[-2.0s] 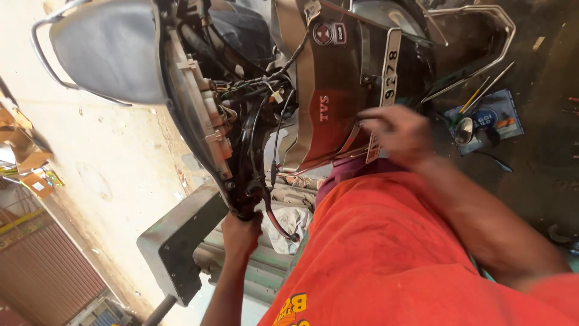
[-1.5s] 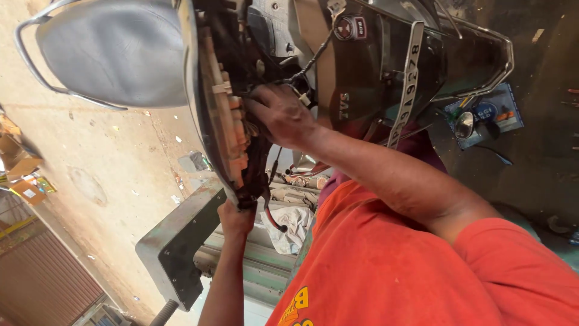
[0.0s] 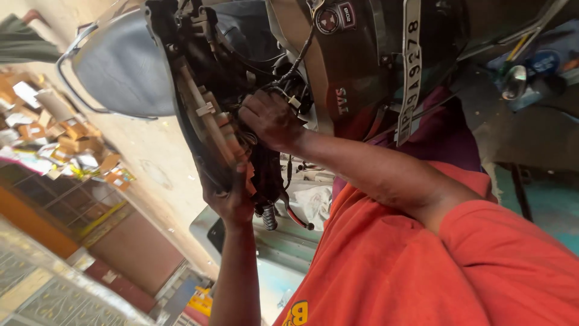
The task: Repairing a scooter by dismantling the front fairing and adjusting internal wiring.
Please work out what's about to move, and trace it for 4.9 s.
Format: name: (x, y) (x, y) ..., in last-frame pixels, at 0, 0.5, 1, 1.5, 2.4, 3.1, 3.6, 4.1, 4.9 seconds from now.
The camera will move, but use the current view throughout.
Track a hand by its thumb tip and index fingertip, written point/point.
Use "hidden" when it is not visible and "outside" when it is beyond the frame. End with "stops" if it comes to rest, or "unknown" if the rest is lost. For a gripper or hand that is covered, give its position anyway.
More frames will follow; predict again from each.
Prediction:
scooter handlebar with instrument cowl: (214, 118) (213, 125) (214, 127) (209, 130) (188, 131) (193, 136) (198, 141) (197, 149) (222, 108)
left hand: (242, 164)/(205, 142) (239, 171)/(215, 154) (242, 171)/(223, 155) (235, 176)/(234, 165) (235, 178)/(215, 155) (241, 179)/(220, 157) (244, 187)/(228, 167) (244, 196)/(225, 173) (267, 231)/(274, 225)
right hand: (250, 122)/(244, 113) (255, 125)/(248, 114) (258, 123)/(251, 112) (267, 124)/(255, 115) (272, 128)/(268, 117) (282, 120)/(278, 116) (276, 124)/(273, 114) (273, 130)/(266, 116) (446, 200)/(446, 185)

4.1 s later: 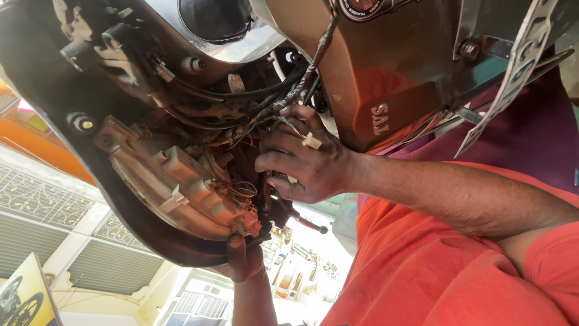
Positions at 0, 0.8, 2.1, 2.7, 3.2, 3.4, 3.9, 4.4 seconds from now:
scooter handlebar with instrument cowl: (185, 181) (207, 146) (178, 204) (176, 200) (181, 200) (179, 199) (179, 196) (193, 187)
left hand: (238, 240)/(220, 205) (265, 273)/(275, 255) (292, 308)/(273, 307) (294, 311)/(278, 309) (297, 313)/(281, 312) stops
right hand: (271, 178)/(262, 166) outside/(492, 325) outside outside outside outside stops

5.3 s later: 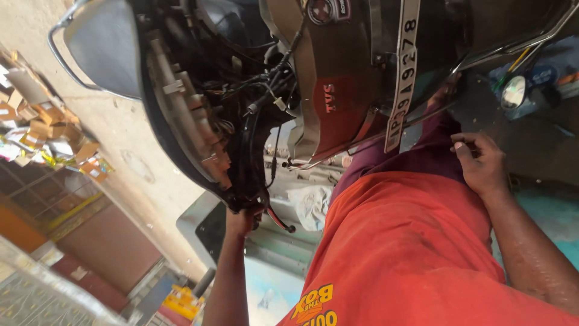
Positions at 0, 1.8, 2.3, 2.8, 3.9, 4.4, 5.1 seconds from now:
screwdriver with yellow shaft and green handle: (517, 62) (517, 62) (427, 80) (397, 80) (295, 20) (296, 15) (300, 29)
scooter handlebar with instrument cowl: (194, 113) hidden hidden (201, 67) (233, 50) (231, 52) (234, 68)
right hand: (460, 143)/(457, 136) (414, 100)/(420, 97) (419, 87)/(420, 95) (411, 98)/(410, 94) (314, 30)/(312, 13) (309, 23)/(316, 12) (316, 32)/(323, 34)

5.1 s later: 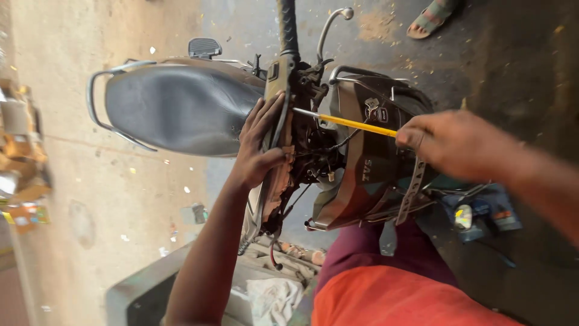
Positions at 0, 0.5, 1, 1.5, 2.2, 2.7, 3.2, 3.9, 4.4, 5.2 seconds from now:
screwdriver with yellow shaft and green handle: (375, 129) (364, 125) (362, 106) (364, 93) (361, 81) (359, 83) (365, 85) (362, 93) (374, 88) (409, 117)
scooter handlebar with instrument cowl: (280, 156) (237, 177) (264, 163) (277, 152) (280, 128) (272, 135) (277, 130) (291, 126) (301, 122) (312, 141)
left hand: (284, 158)/(281, 94) (280, 152)/(269, 89) (282, 139)/(273, 80) (283, 131)/(277, 75) (284, 121)/(268, 77) (293, 106)/(267, 87) (291, 91)/(287, 81) (281, 99)/(279, 91) (282, 95)/(276, 89) (281, 90)/(277, 91)
right hand: (401, 139)/(402, 141) (389, 128)/(386, 144) (390, 105)/(386, 120) (393, 86)/(385, 99) (366, 90)/(372, 82) (358, 88)/(363, 82) (354, 89)/(358, 84) (344, 100)/(353, 101) (353, 93)/(349, 79) (391, 120)/(395, 109)

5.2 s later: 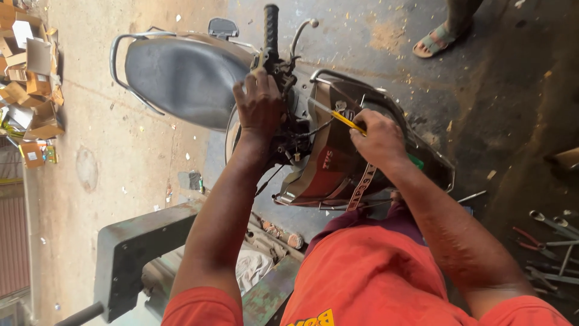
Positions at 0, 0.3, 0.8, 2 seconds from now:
screwdriver with yellow shaft and green handle: (364, 132) (363, 150) (320, 202) (317, 202)
left hand: (268, 83)/(265, 82) (309, 157)/(309, 152) (283, 170)/(290, 178) (278, 170)/(240, 137)
right hand: (353, 131)/(359, 123) (361, 159)/(358, 152) (338, 226)/(331, 202) (335, 216)/(329, 203)

